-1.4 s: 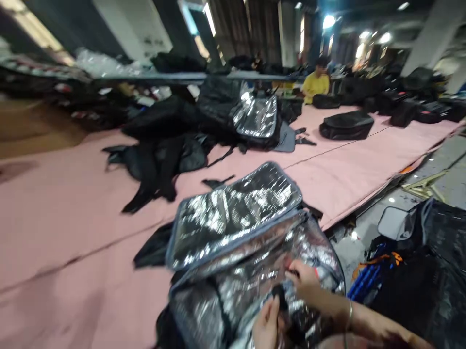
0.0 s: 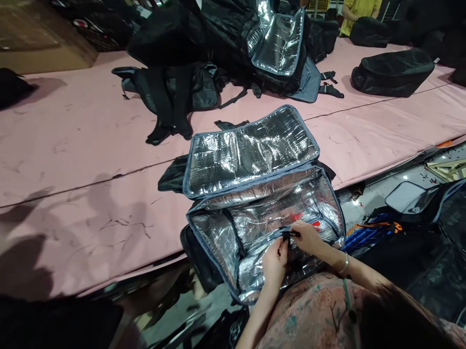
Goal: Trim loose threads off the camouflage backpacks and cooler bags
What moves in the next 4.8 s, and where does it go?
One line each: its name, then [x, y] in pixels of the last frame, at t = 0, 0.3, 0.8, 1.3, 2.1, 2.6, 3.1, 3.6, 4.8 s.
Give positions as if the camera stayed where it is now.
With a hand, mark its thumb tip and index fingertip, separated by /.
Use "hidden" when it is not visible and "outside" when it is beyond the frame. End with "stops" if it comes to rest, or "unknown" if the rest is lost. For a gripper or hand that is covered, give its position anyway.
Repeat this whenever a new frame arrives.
foil-lined cooler bag: [261, 208] [261, 208] [262, 206] [262, 206] [262, 206] [261, 207] [264, 206] [268, 202] [269, 200]
thread snips with red ribbon: [297, 231] [298, 228] [301, 224] [294, 230] [293, 239] [296, 239] [339, 229] [274, 252] [252, 271]
left hand: [288, 242]/[288, 243] [288, 243]/[289, 238] [279, 239]/[282, 244] [277, 238]/[279, 242] [276, 240]/[274, 236] [286, 247]/[288, 239] [251, 265]/[248, 252] [226, 296]/[224, 298] [230, 287]/[225, 288]
right hand: [294, 236]/[292, 238] [291, 235]/[296, 238] [293, 230]/[296, 233] [292, 236]/[287, 229] [293, 257]/[285, 245] [292, 247]/[292, 246] [329, 226]/[326, 228] [273, 262]/[268, 253] [257, 273]/[253, 273]

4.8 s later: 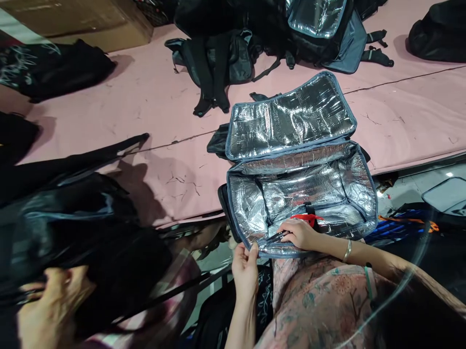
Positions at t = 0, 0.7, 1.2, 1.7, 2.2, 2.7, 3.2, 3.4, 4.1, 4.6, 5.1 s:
foil-lined cooler bag: [297, 174] [297, 175] [299, 179] [297, 190] [292, 188] [292, 190] [294, 193] [294, 195] [295, 191] stops
thread snips with red ribbon: [278, 236] [279, 234] [285, 226] [326, 149] [323, 157] [319, 170] [312, 169] [309, 167] [312, 149] [309, 149] [340, 136]
left hand: [259, 244]/[255, 244] [257, 244]/[255, 242] [257, 246]/[253, 249] [236, 192]/[230, 186] [284, 163]/[285, 152] [285, 157]/[285, 164] [286, 161]/[287, 167] [288, 161]/[287, 166] [271, 166]/[277, 172] [303, 166]/[303, 169] [305, 168]/[304, 171]
right hand: [282, 238]/[279, 237] [281, 235]/[278, 236] [284, 231]/[282, 230] [311, 146]/[310, 159] [309, 154]/[305, 163] [312, 172]/[313, 170] [308, 170]/[314, 169] [305, 168]/[311, 171] [312, 154]/[308, 154] [303, 152]/[308, 154] [335, 142]/[325, 142]

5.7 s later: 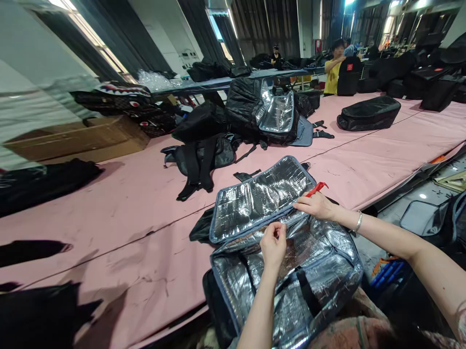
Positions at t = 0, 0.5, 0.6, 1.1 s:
foil-lined cooler bag: [278, 247] [280, 246] [283, 245] [289, 249]
large black bag with gray lining: [40, 320] [40, 320] [40, 320] [4, 306]
left hand: [285, 226]/[284, 229] [281, 230]/[283, 238] [270, 221]/[269, 217] [149, 281]/[104, 298]

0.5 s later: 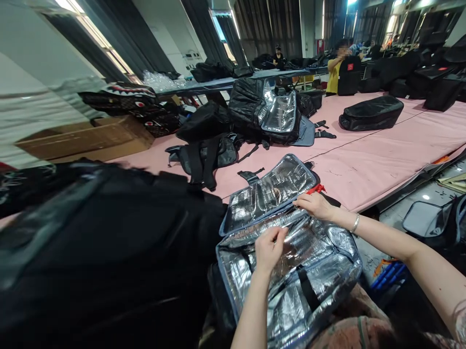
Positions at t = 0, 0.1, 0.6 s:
large black bag with gray lining: [109, 262] [109, 262] [46, 288]
left hand: [284, 229]/[285, 237] [273, 220]/[271, 216] [156, 277]/[113, 292]

